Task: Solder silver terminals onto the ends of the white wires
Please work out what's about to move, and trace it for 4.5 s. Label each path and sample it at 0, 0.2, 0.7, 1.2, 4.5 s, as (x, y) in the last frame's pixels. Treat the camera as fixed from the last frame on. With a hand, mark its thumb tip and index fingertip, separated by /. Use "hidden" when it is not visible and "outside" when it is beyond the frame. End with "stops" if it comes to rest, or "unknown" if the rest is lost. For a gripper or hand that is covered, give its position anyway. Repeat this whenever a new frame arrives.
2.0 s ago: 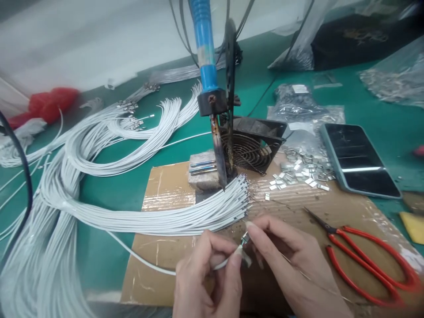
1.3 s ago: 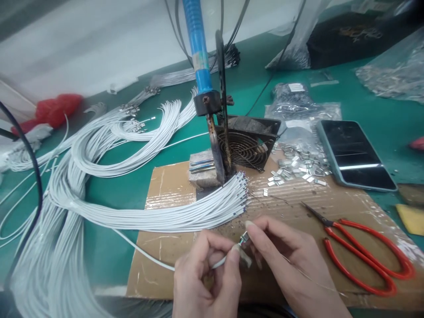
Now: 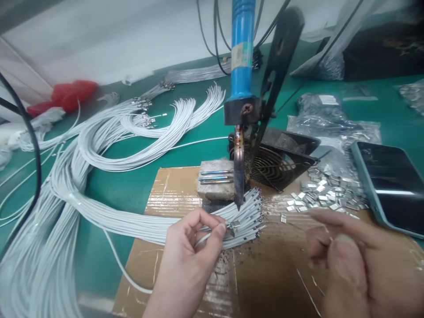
white wire: (131, 282) (133, 283) (125, 292) (133, 274) (136, 263)
silver terminal: (232, 227) (232, 225) (233, 236) (235, 222) (239, 213)
left hand: (224, 222)/(222, 237) (224, 223)/(222, 239) (232, 230)/(222, 244) (237, 217)/(228, 230) (242, 211)/(231, 221)

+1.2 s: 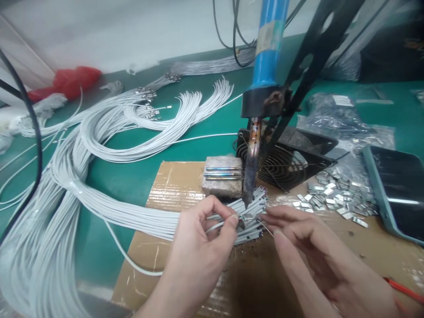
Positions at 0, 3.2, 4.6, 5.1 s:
white wire: (136, 267) (138, 255) (140, 303) (134, 302)
silver terminal: (241, 220) (247, 212) outside hidden
left hand: (244, 215)/(233, 228) (250, 210)/(237, 219) outside unknown

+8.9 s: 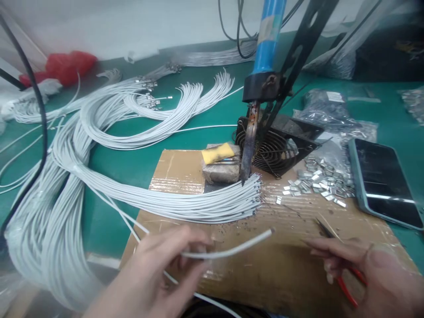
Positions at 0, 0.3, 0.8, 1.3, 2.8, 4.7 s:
white wire: (185, 254) (171, 252) (169, 251) (177, 249) (171, 247) (156, 249)
thin solder wire: hidden hidden (314, 282) (350, 280) (313, 273) hidden
left hand: (204, 261)/(214, 252) (259, 256)/(251, 270) (256, 238)/(246, 254) (264, 285)/(267, 307) (260, 251)/(243, 261) (256, 232)/(239, 236)

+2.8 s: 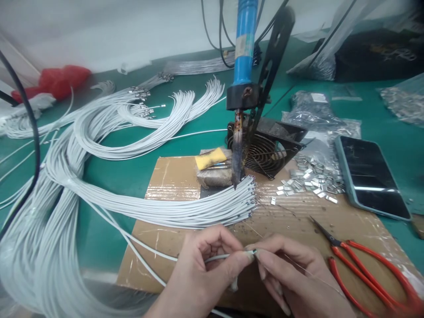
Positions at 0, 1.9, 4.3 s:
white wire: (167, 257) (151, 261) hidden
smartphone in teal case: (371, 177) (377, 170) outside
thin solder wire: (306, 272) hidden outside
left hand: (256, 254)/(240, 266) (251, 235)/(235, 240) (256, 231)/(237, 239)
right hand: (254, 248)/(254, 268) (354, 168)/(390, 166) (369, 202)/outside

